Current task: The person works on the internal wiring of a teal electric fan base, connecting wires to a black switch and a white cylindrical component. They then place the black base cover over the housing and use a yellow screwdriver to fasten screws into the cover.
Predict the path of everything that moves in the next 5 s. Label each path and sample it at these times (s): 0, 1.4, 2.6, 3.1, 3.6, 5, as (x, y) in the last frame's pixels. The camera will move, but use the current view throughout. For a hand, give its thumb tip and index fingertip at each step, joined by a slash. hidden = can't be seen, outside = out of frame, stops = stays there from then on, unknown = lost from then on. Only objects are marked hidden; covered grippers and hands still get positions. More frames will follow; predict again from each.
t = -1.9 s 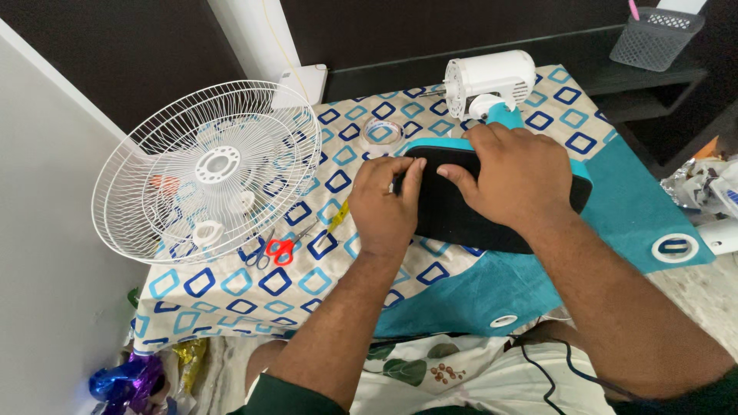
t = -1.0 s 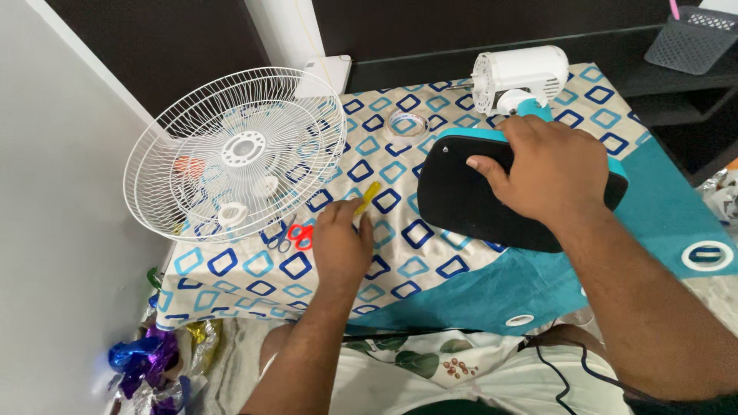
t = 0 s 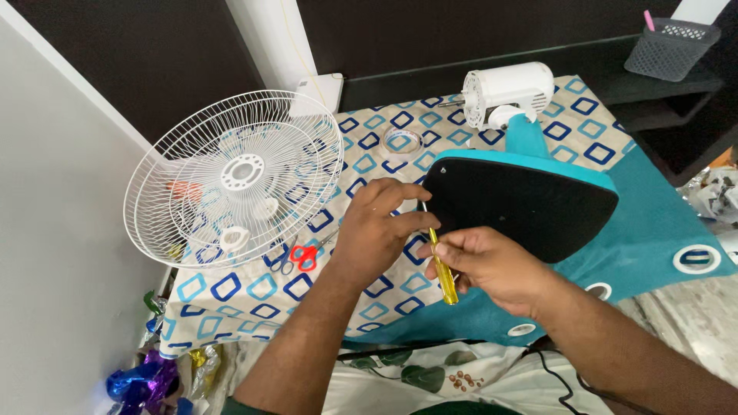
yellow screwdriver: (441, 263) (444, 232) (449, 224) (446, 233) (449, 231) (447, 226)
left hand: (419, 224)/(435, 218) (440, 178)/(449, 156) (441, 176)/(448, 153) (440, 179)/(447, 152) (440, 181)/(446, 152) (436, 190)/(447, 154)
right hand: (439, 243)/(421, 255) (451, 218)/(425, 223) (457, 213)/(439, 227) (453, 218)/(433, 229) (456, 216)/(437, 231) (455, 210)/(437, 228)

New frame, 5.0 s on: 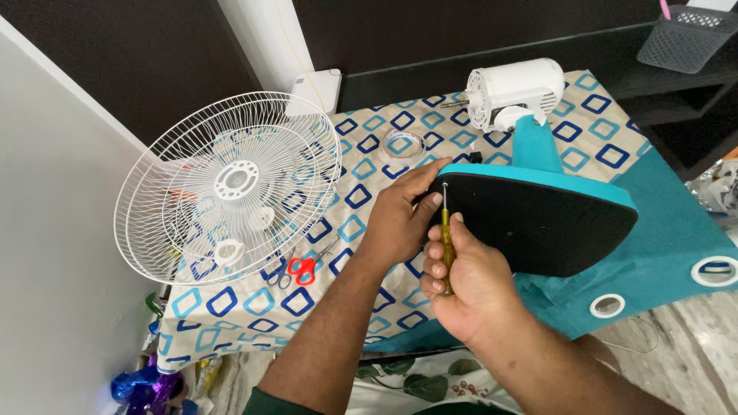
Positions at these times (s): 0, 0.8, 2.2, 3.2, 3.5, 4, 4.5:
yellow screwdriver: (446, 242) (386, 263) (383, 268) (638, 284) (589, 307) (514, 343) (445, 295)
left hand: (437, 197)/(448, 160) (321, 262)/(319, 251) (334, 253)/(331, 250) (437, 249)/(423, 213) (441, 248)/(424, 213) (439, 245)/(433, 231) (431, 242)/(433, 226)
right hand: (457, 218)/(438, 237) (381, 277)/(390, 263) (384, 281)/(382, 270) (628, 301)/(619, 298) (643, 369)/(641, 358) (510, 356)/(518, 358) (438, 281)/(425, 284)

